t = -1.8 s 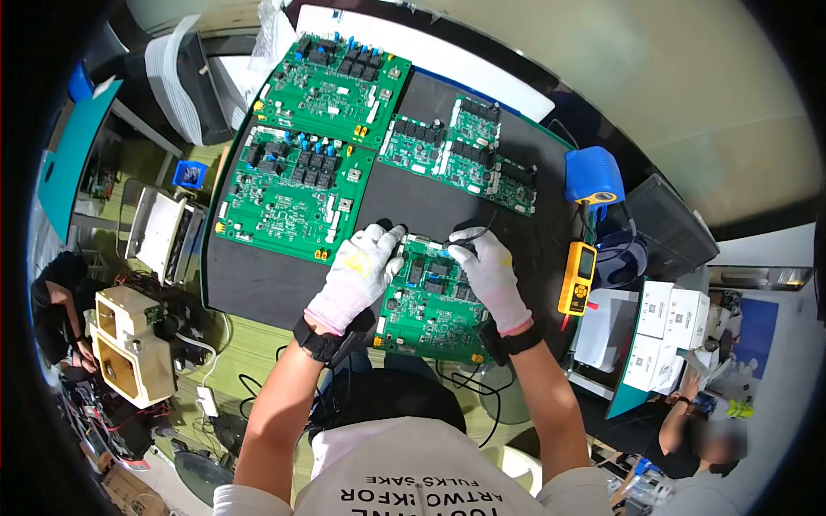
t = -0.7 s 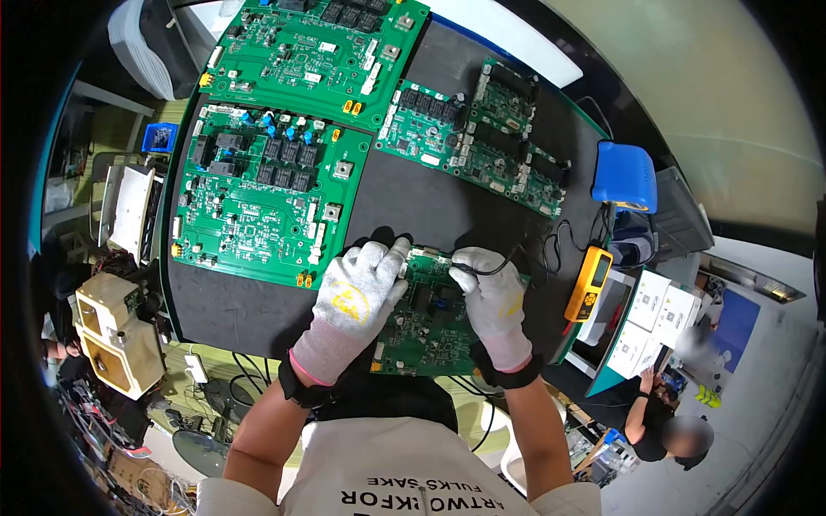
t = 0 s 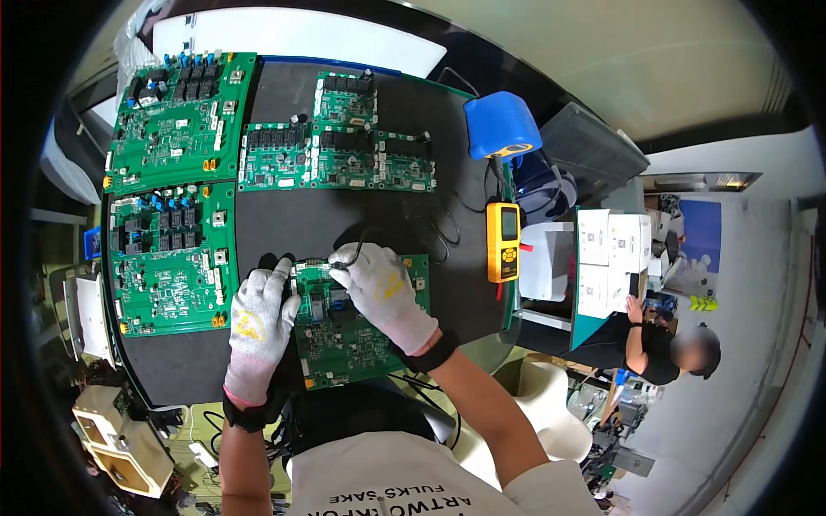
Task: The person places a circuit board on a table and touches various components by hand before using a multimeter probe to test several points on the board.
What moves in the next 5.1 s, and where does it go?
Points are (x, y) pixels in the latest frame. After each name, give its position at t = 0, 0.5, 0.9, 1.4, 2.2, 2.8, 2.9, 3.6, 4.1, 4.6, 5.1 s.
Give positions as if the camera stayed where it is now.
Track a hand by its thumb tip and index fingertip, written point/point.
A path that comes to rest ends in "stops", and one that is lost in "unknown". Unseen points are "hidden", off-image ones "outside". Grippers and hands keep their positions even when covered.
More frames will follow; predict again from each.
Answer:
thin test probe with black cable: (330, 266) (331, 264) (336, 262) (332, 263) (332, 264) (335, 261) (335, 262) (332, 262) (334, 264) (339, 258) (347, 251)
right hand: (334, 274)/(338, 262) (335, 273)/(337, 264) (341, 268)/(344, 259) (336, 273)/(339, 262) (338, 273)/(337, 263) (343, 267)/(344, 257) (341, 267)/(343, 259) (339, 270)/(342, 260) (336, 270)/(337, 263) (338, 268)/(340, 260) (345, 261)/(349, 254)

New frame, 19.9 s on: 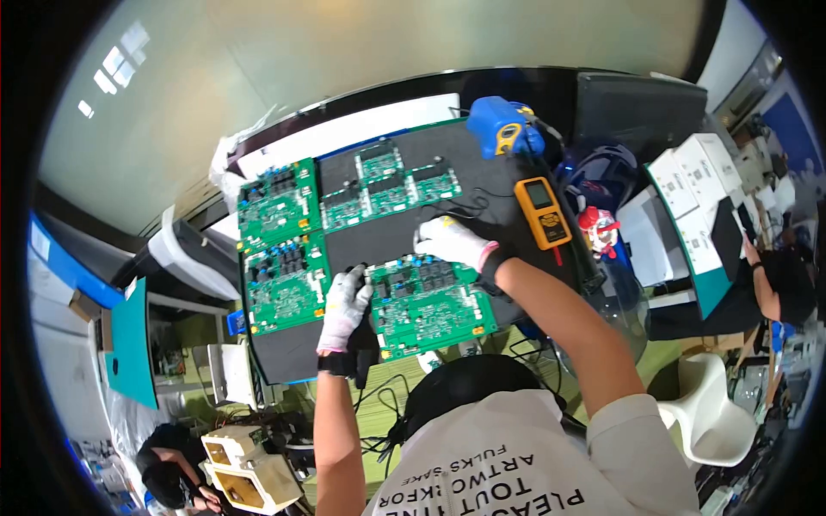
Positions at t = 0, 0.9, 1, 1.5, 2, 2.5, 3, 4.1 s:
thin test probe with black cable: (419, 237) (421, 233) (424, 230) (432, 233) stops

